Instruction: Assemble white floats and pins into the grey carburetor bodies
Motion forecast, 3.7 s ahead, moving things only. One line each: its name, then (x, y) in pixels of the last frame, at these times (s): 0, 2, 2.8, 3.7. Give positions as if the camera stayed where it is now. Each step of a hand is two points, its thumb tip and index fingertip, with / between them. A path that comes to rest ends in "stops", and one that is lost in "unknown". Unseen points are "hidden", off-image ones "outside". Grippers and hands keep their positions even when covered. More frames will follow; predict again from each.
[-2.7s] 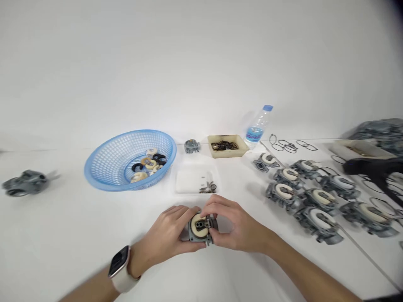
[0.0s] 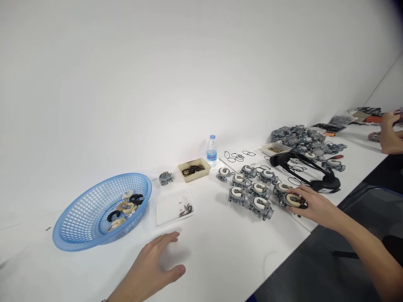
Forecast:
grey carburetor body with white float: (294, 201) hidden (281, 197) hidden
grey carburetor body without float: hidden (67, 277) (189, 238) (188, 246)
left hand: (176, 267)/(178, 237) (77, 273)/(71, 237) (180, 249)/(176, 228) (190, 272)/(182, 225)
right hand: (289, 198)/(286, 194) (186, 274)/(165, 276) (188, 261)/(183, 234) (200, 255)/(183, 230)

